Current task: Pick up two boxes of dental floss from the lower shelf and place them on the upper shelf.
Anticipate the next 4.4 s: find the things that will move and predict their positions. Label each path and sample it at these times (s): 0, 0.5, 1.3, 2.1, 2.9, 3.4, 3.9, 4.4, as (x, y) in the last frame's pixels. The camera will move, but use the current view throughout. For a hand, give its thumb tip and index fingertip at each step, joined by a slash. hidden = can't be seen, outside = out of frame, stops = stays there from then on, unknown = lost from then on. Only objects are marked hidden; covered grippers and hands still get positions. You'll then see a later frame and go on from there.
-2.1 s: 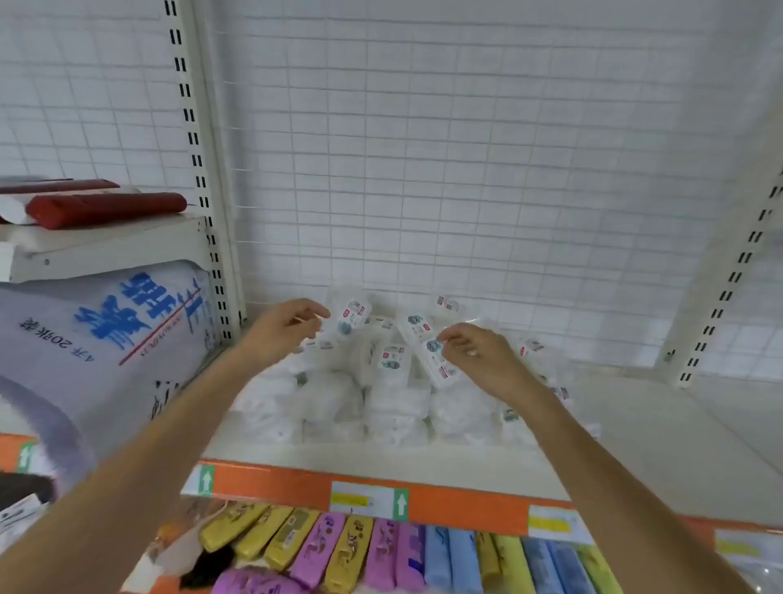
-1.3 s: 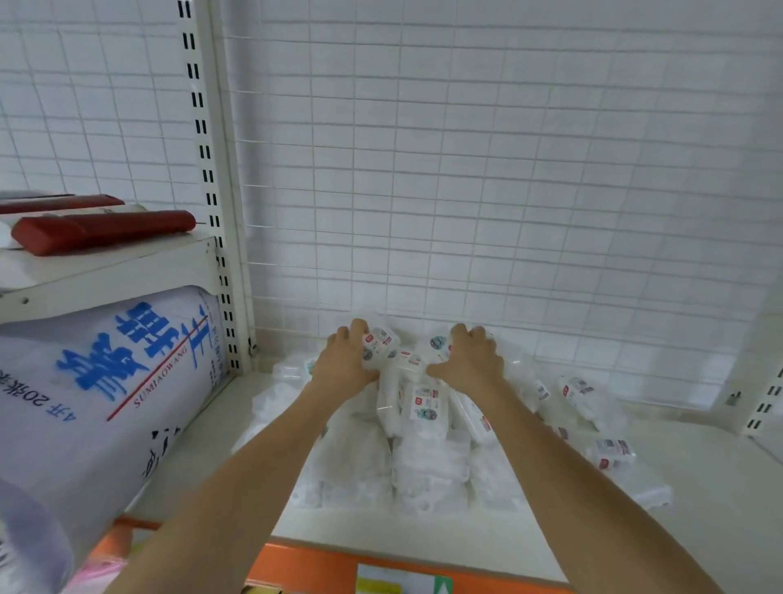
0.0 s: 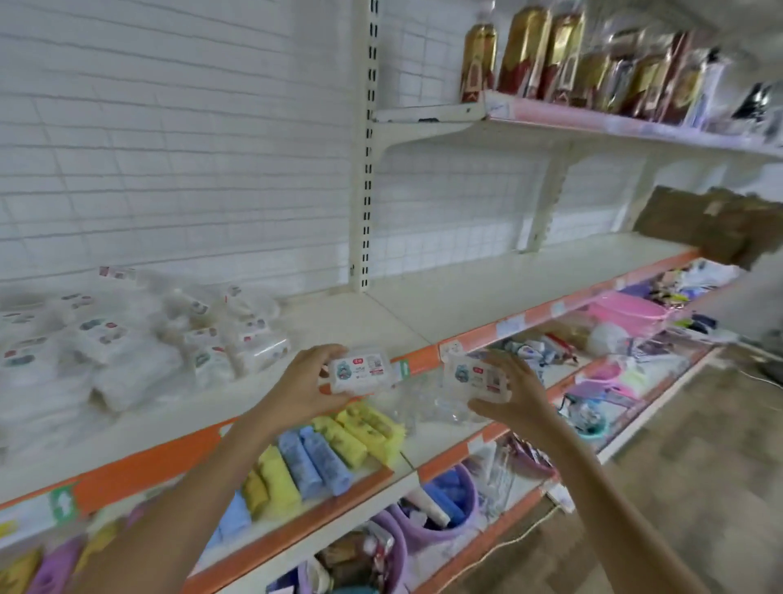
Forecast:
clear dental floss box: (360, 372) (451, 325) (408, 286) (388, 283) stops
clear dental floss box: (477, 378) (544, 338) (477, 275) (419, 275) (410, 275) stops
left hand: (358, 403)/(345, 351) (448, 339)/(443, 308) (415, 293)/(399, 273) (390, 288)/(381, 280) (390, 289)/(376, 280) (457, 312)/(445, 314) (541, 437)/(512, 432) outside
right hand: (470, 404)/(480, 357) (539, 354)/(545, 320) (480, 285)/(473, 267) (427, 282)/(428, 272) (424, 276)/(421, 265) (512, 294)/(506, 291) (564, 373)/(548, 363) (540, 473)/(507, 461)

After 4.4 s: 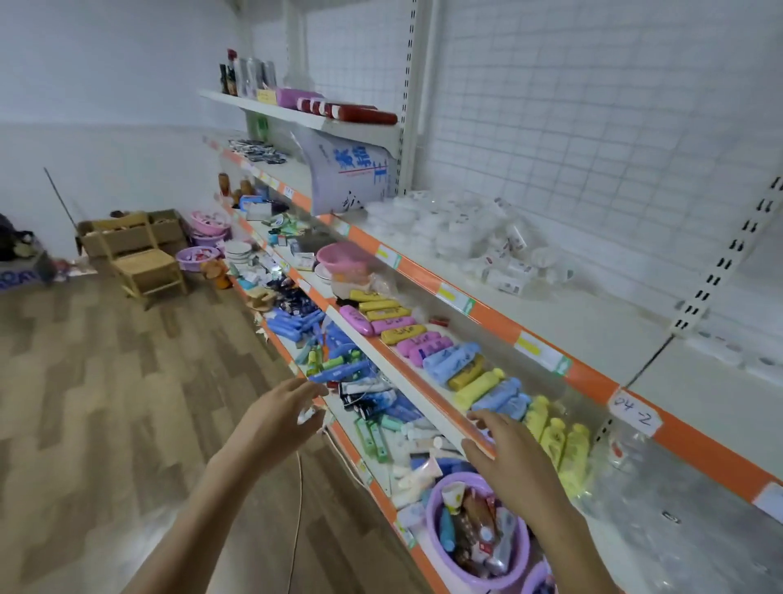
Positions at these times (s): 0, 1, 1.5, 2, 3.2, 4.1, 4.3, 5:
clear dental floss box: hidden (417, 196) (417, 196) (419, 194) (416, 184) (555, 338) (620, 375) outside
clear dental floss box: hidden hidden (445, 194) (445, 199) (459, 206) (583, 457) (674, 513) outside
left hand: (323, 408)/(331, 388) (360, 233)/(365, 227) (393, 181)/(397, 178) (411, 195)/(420, 189) (409, 200)/(417, 175) (529, 347)/(564, 324) (589, 380)/(633, 361) outside
right hand: (465, 431)/(465, 402) (462, 247)/(467, 239) (459, 190)/(462, 186) (445, 211)/(454, 202) (467, 234)/(482, 207) (588, 547)/(679, 535) outside outside

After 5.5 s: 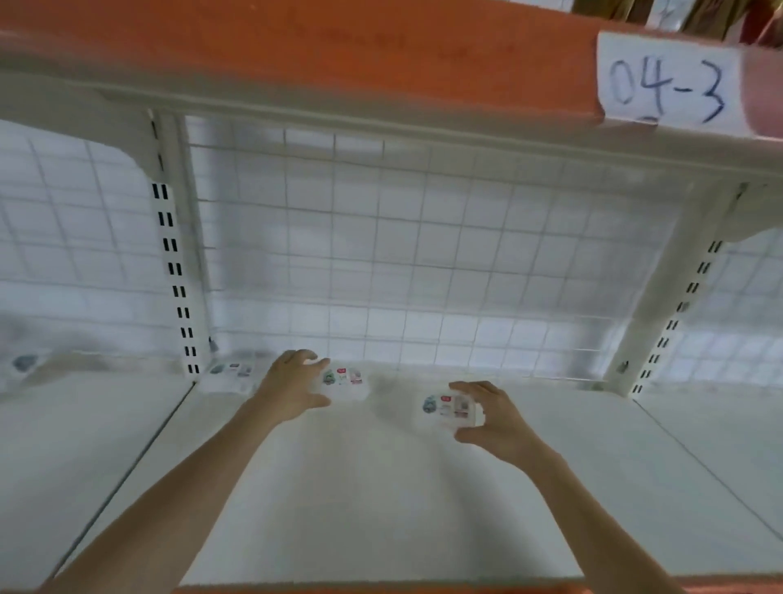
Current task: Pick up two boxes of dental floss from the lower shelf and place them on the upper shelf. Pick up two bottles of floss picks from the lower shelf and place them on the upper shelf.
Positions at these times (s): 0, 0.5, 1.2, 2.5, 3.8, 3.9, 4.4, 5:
clear dental floss box: (445, 408) (389, 381) stops
left hand: (336, 394)/(328, 351) (323, 386)/(320, 365) (320, 395)/(314, 357) unknown
right hand: (455, 436)/(449, 385) (395, 397)/(402, 374) (408, 407)/(417, 371) outside outside outside outside outside

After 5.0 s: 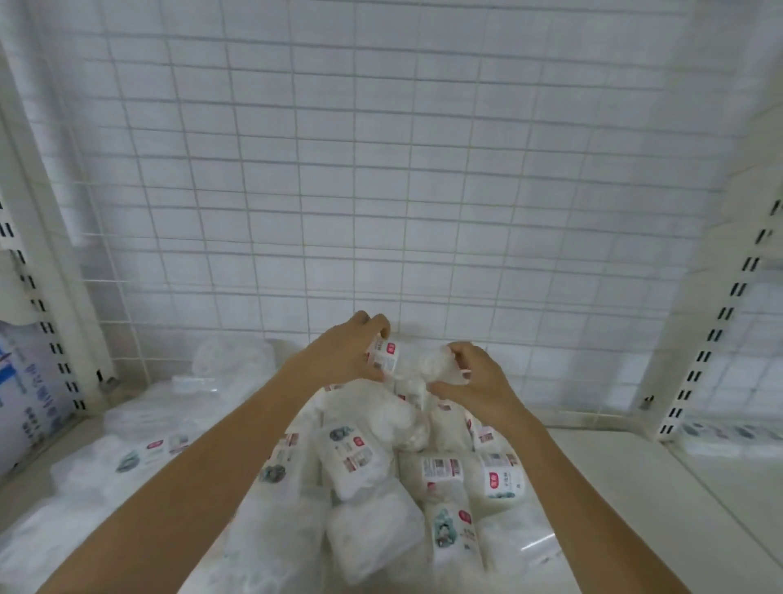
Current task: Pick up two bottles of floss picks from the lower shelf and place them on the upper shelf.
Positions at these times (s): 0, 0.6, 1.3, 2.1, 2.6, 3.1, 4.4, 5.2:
clear floss pick bottle: (385, 355) (423, 360) (578, 419) outside outside outside outside outside
clear floss pick bottle: (443, 366) (504, 388) (713, 472) outside outside outside outside outside
left hand: (388, 376)/(386, 335) (440, 378)/(429, 336) (604, 395)/(571, 386) outside outside outside outside outside
right hand: (426, 385)/(439, 350) (484, 364)/(498, 350) (706, 432)/(667, 419) outside outside outside outside outside

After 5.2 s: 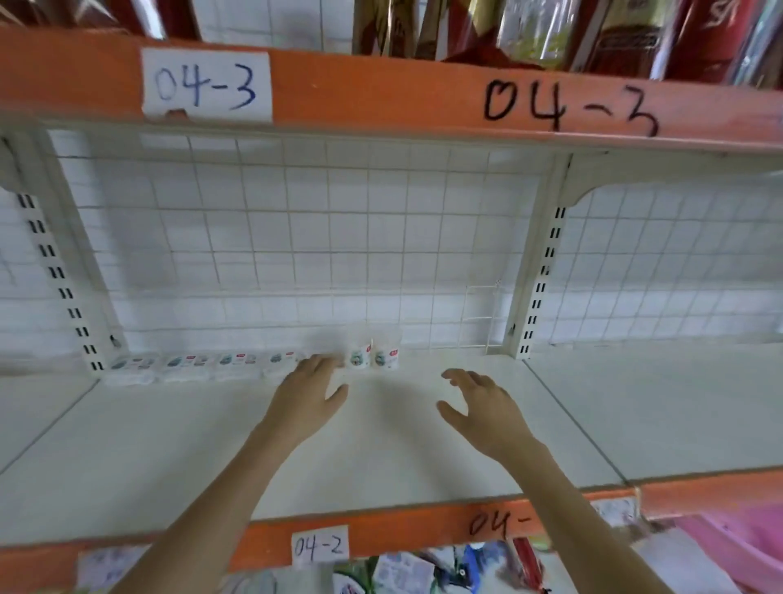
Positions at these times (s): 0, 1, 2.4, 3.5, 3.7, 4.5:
left hand: (343, 382)/(341, 358) outside outside outside outside outside
right hand: (437, 394)/(443, 364) outside outside outside outside outside

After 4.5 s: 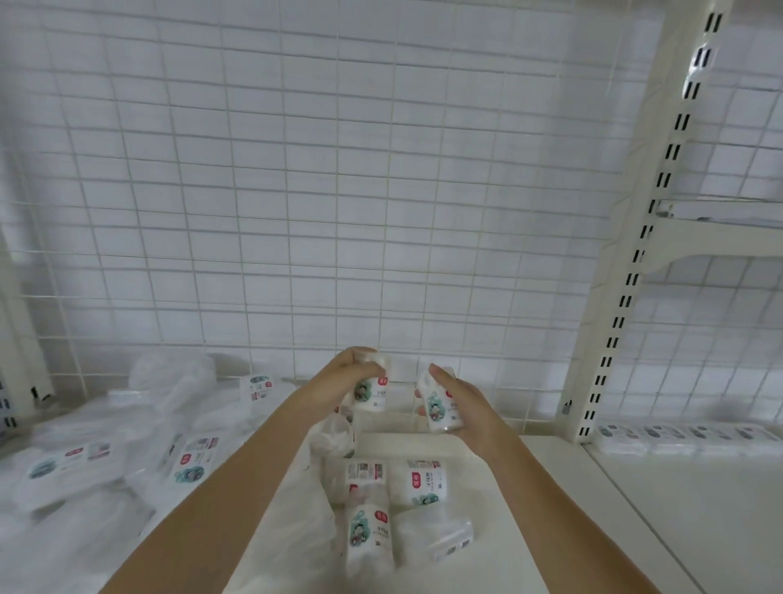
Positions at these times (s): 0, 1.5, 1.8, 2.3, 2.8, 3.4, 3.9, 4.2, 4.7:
clear floss pick bottle: (371, 383) outside outside outside outside outside outside stops
clear floss pick bottle: (438, 402) outside hidden outside outside outside outside outside outside
left hand: (391, 374)/(382, 356) outside outside outside outside outside outside outside outside
right hand: (427, 370)/(417, 384) outside unknown

